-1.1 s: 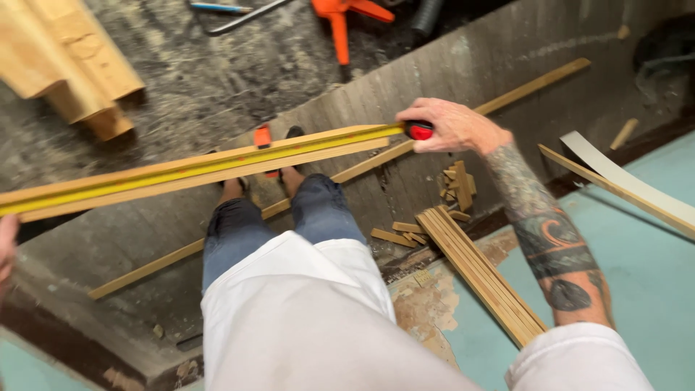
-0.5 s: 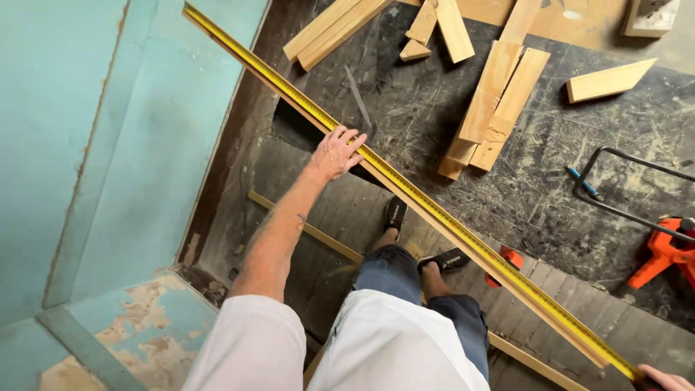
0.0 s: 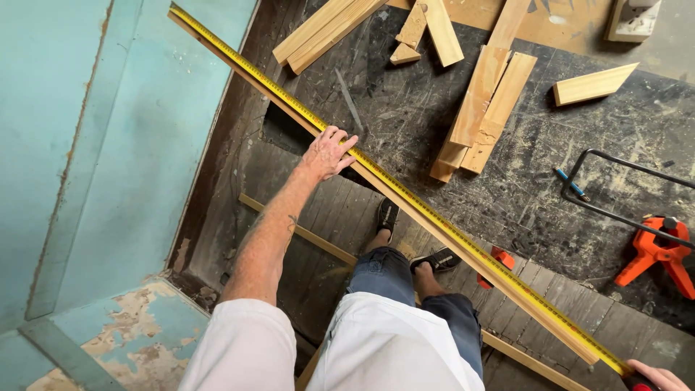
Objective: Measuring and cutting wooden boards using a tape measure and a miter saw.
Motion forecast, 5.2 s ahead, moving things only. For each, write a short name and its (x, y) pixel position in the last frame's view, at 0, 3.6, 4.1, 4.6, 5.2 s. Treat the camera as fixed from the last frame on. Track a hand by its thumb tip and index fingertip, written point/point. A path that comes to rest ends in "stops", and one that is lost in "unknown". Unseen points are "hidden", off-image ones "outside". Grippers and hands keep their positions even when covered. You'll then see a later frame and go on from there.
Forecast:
red and black tape measure: (641, 384) (623, 376) (625, 377) (621, 377) (631, 386)
long pine board with mitred end: (356, 163) (360, 145) (351, 150) stops
left hand: (354, 160)/(354, 137) (345, 154)/(357, 137) (342, 151)/(342, 129) (339, 154)/(340, 131) (346, 156)/(344, 133)
right hand: (639, 383)/(627, 359) (609, 381)/(610, 347) (607, 381)/(609, 345) (604, 382)/(605, 345) (615, 390)/(616, 353)

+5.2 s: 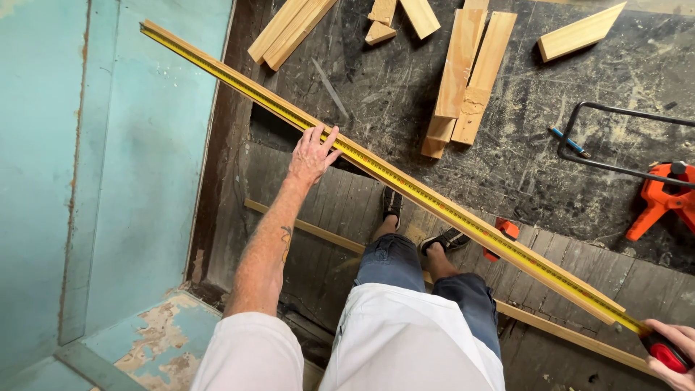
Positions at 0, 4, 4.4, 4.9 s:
red and black tape measure: (667, 353) (639, 349) (600, 314) (408, 183)
long pine board with mitred end: (347, 146) (333, 134) (319, 130) (291, 113)
left hand: (340, 151)/(335, 127) (321, 141)/(319, 123) (298, 138)/(295, 137) (322, 141)/(297, 132)
right hand: (650, 359)/(647, 320) (635, 360)/(632, 322) (593, 319)/(576, 281) (389, 184)/(394, 148)

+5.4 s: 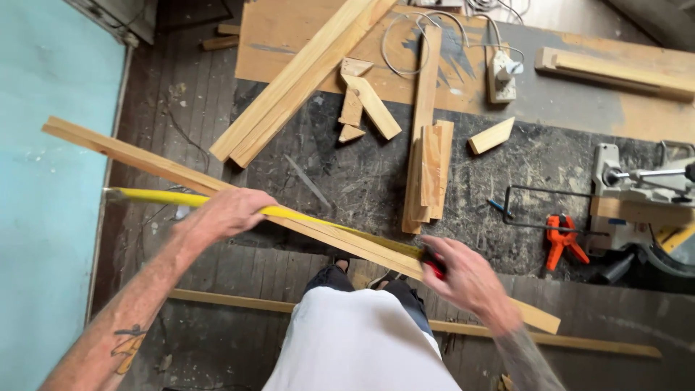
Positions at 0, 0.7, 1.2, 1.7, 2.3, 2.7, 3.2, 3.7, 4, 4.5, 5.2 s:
red and black tape measure: (434, 264) (373, 210) (340, 181) stops
long pine board with mitred end: (285, 217) (293, 202) (315, 225) (314, 230) (331, 227) (327, 215) (319, 215) (352, 221) (360, 223) (509, 198) (542, 198)
second long pine board with mitred end: hidden hidden hidden hidden (346, 241) (334, 226) (321, 223) (356, 228) (378, 231) (415, 237) (415, 237)
orange spring clamp: (477, 279) (477, 279) (477, 279) (465, 279) (451, 306) (476, 341) (462, 201) (467, 208) stops
left hand: (264, 219)/(271, 210) (313, 226)/(316, 205) (336, 253)/(357, 222) (330, 253)/(341, 232) (338, 255)/(337, 237) (353, 247)/(355, 227) (348, 248)/(356, 224) (355, 238)/(365, 219) (331, 234)/(353, 214) (446, 204)/(460, 180) (458, 203)/(473, 179)
right hand: (423, 271)/(420, 241) (316, 189)/(328, 164) (395, 267)/(396, 276) (491, 315)/(467, 276) (447, 305)/(441, 312) (469, 343)/(481, 338) (448, 211)/(479, 204) (486, 277)/(490, 259) (497, 275)/(498, 266) (646, 240)/(667, 219) (673, 230)/(685, 224)

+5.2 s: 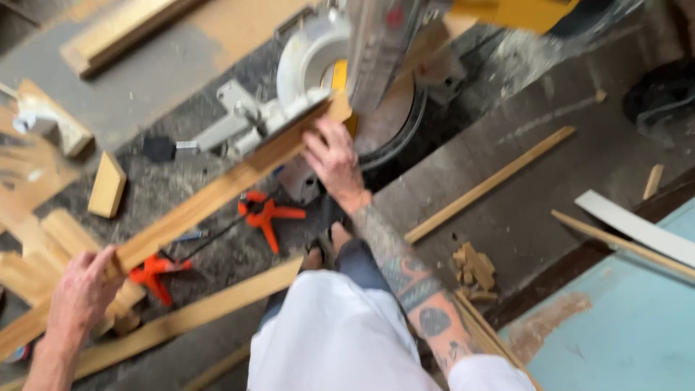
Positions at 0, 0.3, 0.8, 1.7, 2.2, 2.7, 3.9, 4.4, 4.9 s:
long pine board with mitred end: (117, 261) (119, 258) (137, 246) (159, 232) (116, 261) (128, 259) (137, 240) stops
DeWalt miter saw head with yellow handle: (391, 38) (391, 38) (391, 38) (391, 38) (391, 38) (400, 47) (331, 79) (282, 77) (302, 82)
left hand: (119, 284)/(114, 249) (151, 272)/(129, 238) (302, 137)/(320, 108) (286, 138)/(314, 104) (298, 127)/(327, 97) (318, 127)/(320, 98) (298, 126)/(294, 119) (296, 126)/(290, 117) (293, 123)/(296, 121)
right hand: (305, 149)/(307, 135) (301, 148)/(304, 132) (312, 137)/(312, 132) (311, 141)/(308, 133) (470, 133)/(474, 107) (575, 96)/(591, 51) (479, 179)/(497, 147) (432, 187)/(444, 188) (439, 190)/(460, 176)

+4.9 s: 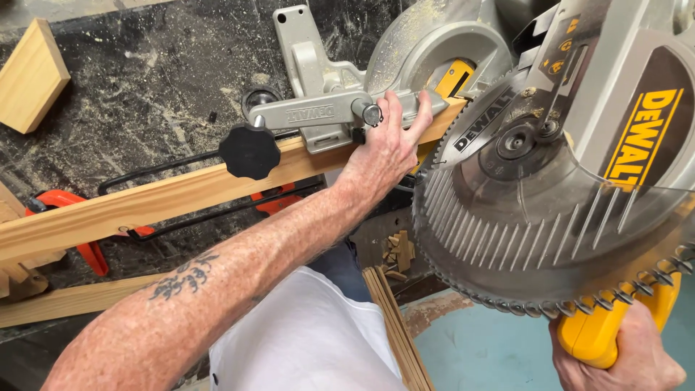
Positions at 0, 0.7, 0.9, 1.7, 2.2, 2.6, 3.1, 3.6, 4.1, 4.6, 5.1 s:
long pine board with mitred end: (119, 211) (117, 209) (117, 209) (112, 208) (108, 214) (103, 215) (109, 213) (102, 218) (109, 223) (114, 222) (123, 232)
DeWalt miter saw head with yellow handle: (552, 174) (553, 171) (550, 171) (550, 172) (548, 175) (550, 182) (552, 183) (556, 184) (606, 196) (640, 168) (669, 143)
left hand: (398, 130)/(393, 122) (392, 127)/(386, 110) (393, 131)/(384, 120) (387, 130)/(386, 138) (391, 128)/(392, 130) (393, 110)/(406, 87) (392, 120)/(413, 90) (375, 166)/(400, 140) (386, 162)/(403, 137) (389, 158)/(407, 144) (388, 161)/(411, 148)
right hand: (559, 304)/(595, 308) (563, 306)/(594, 305) (560, 305)/(587, 308) (568, 293)/(596, 304) (564, 295)/(588, 298) (570, 305)/(586, 304) (568, 307)/(588, 309) (574, 307)/(591, 313) (647, 304)/(681, 301) unknown

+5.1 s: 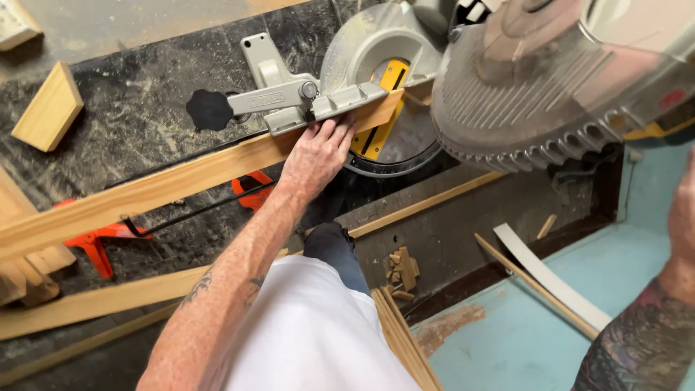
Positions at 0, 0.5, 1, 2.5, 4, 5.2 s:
long pine board with mitred end: (114, 204) (115, 202) (119, 198) (82, 216) (78, 219) (94, 211)
DeWalt miter saw head with yellow handle: (526, 69) (552, 56) stops
grey saw hold-down clamp arm with black knob: (263, 99) (263, 99) (263, 99) (263, 99) (271, 110) (293, 117)
left hand: (341, 137)/(357, 122) (340, 137)/(353, 121) (346, 131)/(357, 121) (230, 138)/(159, 82) (274, 121)/(275, 92) (305, 135)/(288, 92)

